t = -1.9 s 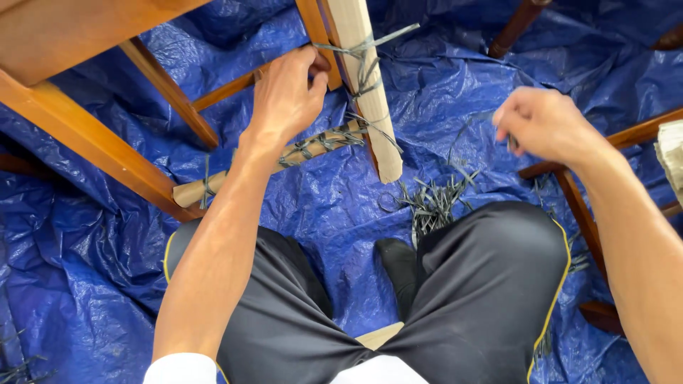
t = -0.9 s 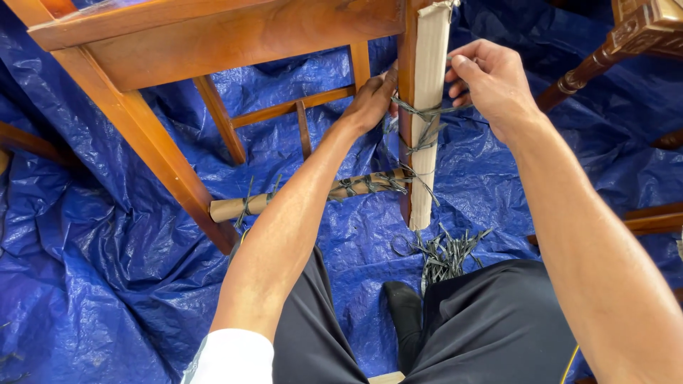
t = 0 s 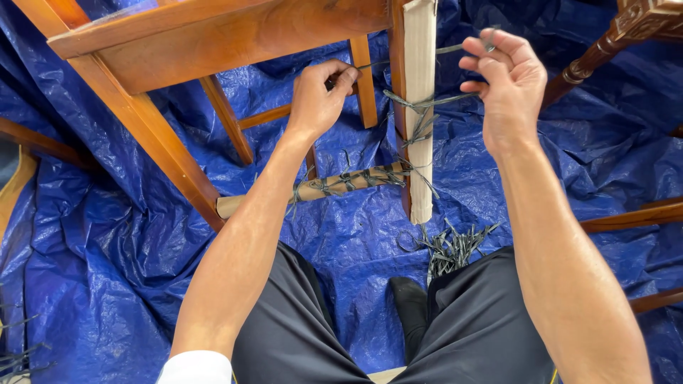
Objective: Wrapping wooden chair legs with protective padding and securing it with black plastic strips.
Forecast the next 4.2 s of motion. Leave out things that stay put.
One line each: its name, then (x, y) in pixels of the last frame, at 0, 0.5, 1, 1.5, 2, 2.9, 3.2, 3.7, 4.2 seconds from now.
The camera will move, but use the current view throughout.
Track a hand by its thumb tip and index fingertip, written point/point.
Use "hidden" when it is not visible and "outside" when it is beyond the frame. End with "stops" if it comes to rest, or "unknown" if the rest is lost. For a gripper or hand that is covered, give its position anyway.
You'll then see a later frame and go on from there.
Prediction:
black plastic strip: (443, 50) (411, 63) (416, 82) (404, 76) (400, 69) (408, 72) (401, 73) (401, 70) (401, 67)
left hand: (356, 72)/(357, 77) (384, 87)/(379, 79) (409, 83)/(409, 69) (394, 73)/(387, 76) (389, 60)/(398, 76) (407, 80)/(408, 59) (402, 74)/(402, 65) (390, 68)/(385, 64) (397, 84)/(386, 84)
right hand: (488, 53)/(487, 34) (415, 68)/(419, 62) (404, 87)/(402, 79) (415, 86)/(401, 72) (404, 77)/(412, 75) (412, 69)/(422, 73) (412, 70)/(414, 57) (415, 69)/(414, 66) (406, 65)/(410, 64)

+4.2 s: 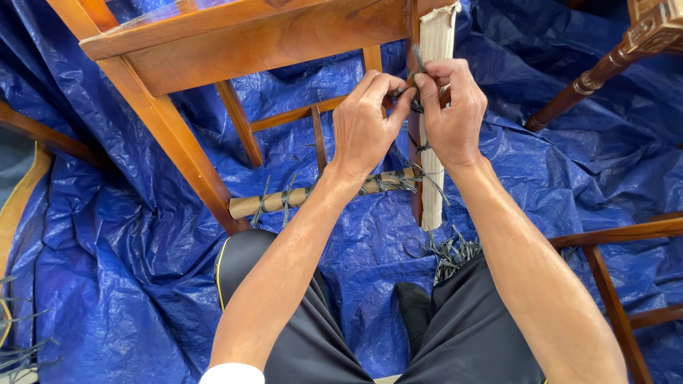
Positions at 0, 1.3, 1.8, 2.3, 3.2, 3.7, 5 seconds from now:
black plastic strip: (416, 75) (420, 76) (415, 80) (414, 85) (423, 84) (423, 81) (425, 87)
left hand: (412, 92)/(401, 91) (402, 75)/(404, 66) (403, 85)/(411, 70) (411, 88)/(414, 74) (412, 79)/(410, 73) (417, 87)/(414, 77) (418, 81)/(421, 76)
right hand: (421, 73)/(425, 72) (417, 77)/(421, 81) (423, 73)/(424, 81) (421, 77)/(425, 84) (423, 79)/(427, 74) (429, 80)/(436, 75) (432, 82)/(442, 83)

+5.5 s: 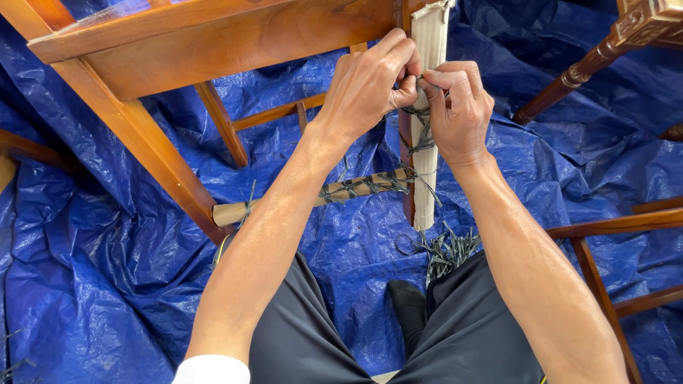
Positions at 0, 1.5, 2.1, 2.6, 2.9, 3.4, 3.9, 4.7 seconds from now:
black plastic strip: hidden hidden hidden hidden hidden hidden (454, 169) (542, 104)
left hand: (410, 82)/(407, 71) (407, 66)/(405, 63) (401, 66)/(402, 61) (366, 137)/(368, 128) (363, 143)/(359, 134) (338, 152)/(344, 150) (449, 184)/(453, 192) (425, 104)/(436, 116)
right hand: (427, 78)/(434, 76) (435, 75)/(443, 79) (429, 76)/(437, 79) (354, 217)/(341, 207) (338, 216)/(330, 202) (352, 263)/(360, 259) (470, 146)/(454, 161) (567, 106)/(553, 116)

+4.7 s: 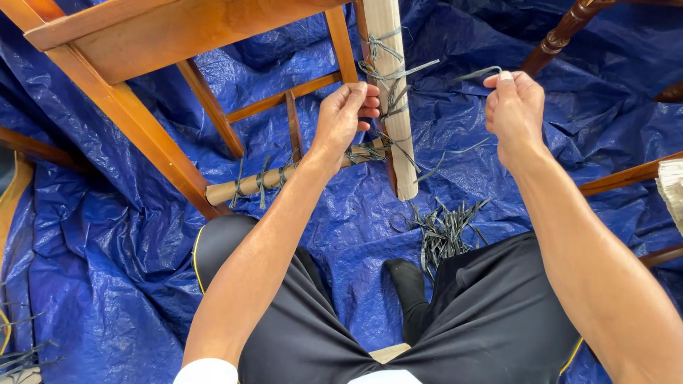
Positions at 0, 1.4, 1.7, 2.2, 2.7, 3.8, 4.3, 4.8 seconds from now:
black plastic strip: (475, 75) (408, 68) (408, 70) (397, 30) (341, 52) (347, 32) (362, 28) (341, 23)
left hand: (363, 82)/(379, 94) (344, 56)/(355, 44) (343, 34)/(354, 33) (343, 37)/(347, 33) (336, 52)/(338, 48) (340, 49)/(335, 31) (357, 47)/(347, 33) outside
right hand: (496, 74)/(486, 85) (385, 24)/(375, 23) (373, 30)/(367, 31) (394, 27)/(390, 24) (430, 4)/outside (362, 40)/(352, 25) (351, 28)/(354, 22) (350, 36)/(352, 34)

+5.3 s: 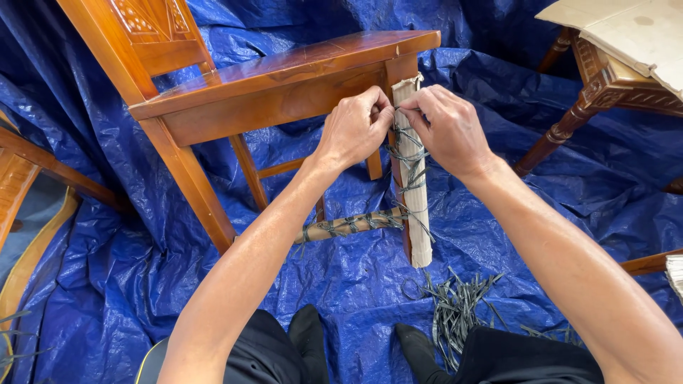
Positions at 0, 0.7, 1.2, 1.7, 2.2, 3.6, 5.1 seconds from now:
left hand: (390, 111)/(386, 112) (392, 113)/(381, 120) (379, 94)/(384, 105) (376, 92)/(377, 103) (385, 102)/(381, 97) (380, 114)/(375, 106) (384, 107)/(387, 92)
right hand: (404, 112)/(407, 106) (401, 115)/(406, 112) (414, 103)/(417, 100) (417, 113)/(426, 113) (425, 97)/(436, 100) (396, 106)/(401, 99) (395, 104)/(393, 99)

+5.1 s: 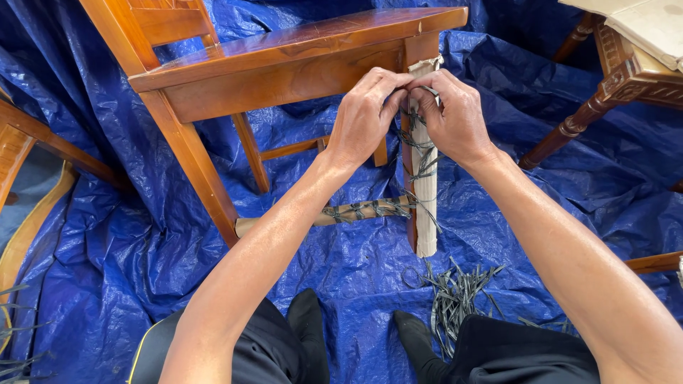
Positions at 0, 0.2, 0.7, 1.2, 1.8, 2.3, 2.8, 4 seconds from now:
left hand: (404, 93)/(408, 77) (401, 93)/(406, 81) (407, 101)/(408, 91) (403, 98)/(403, 89) (402, 93)/(383, 76) (410, 96)/(406, 96) (411, 102)/(403, 101) (395, 99)/(390, 90)
right hand: (415, 89)/(414, 84) (415, 85)/(420, 83) (416, 89)/(424, 86) (416, 90)/(421, 87) (413, 97)/(416, 92) (419, 89)/(420, 88) (412, 89)/(418, 94) (437, 66)/(445, 81)

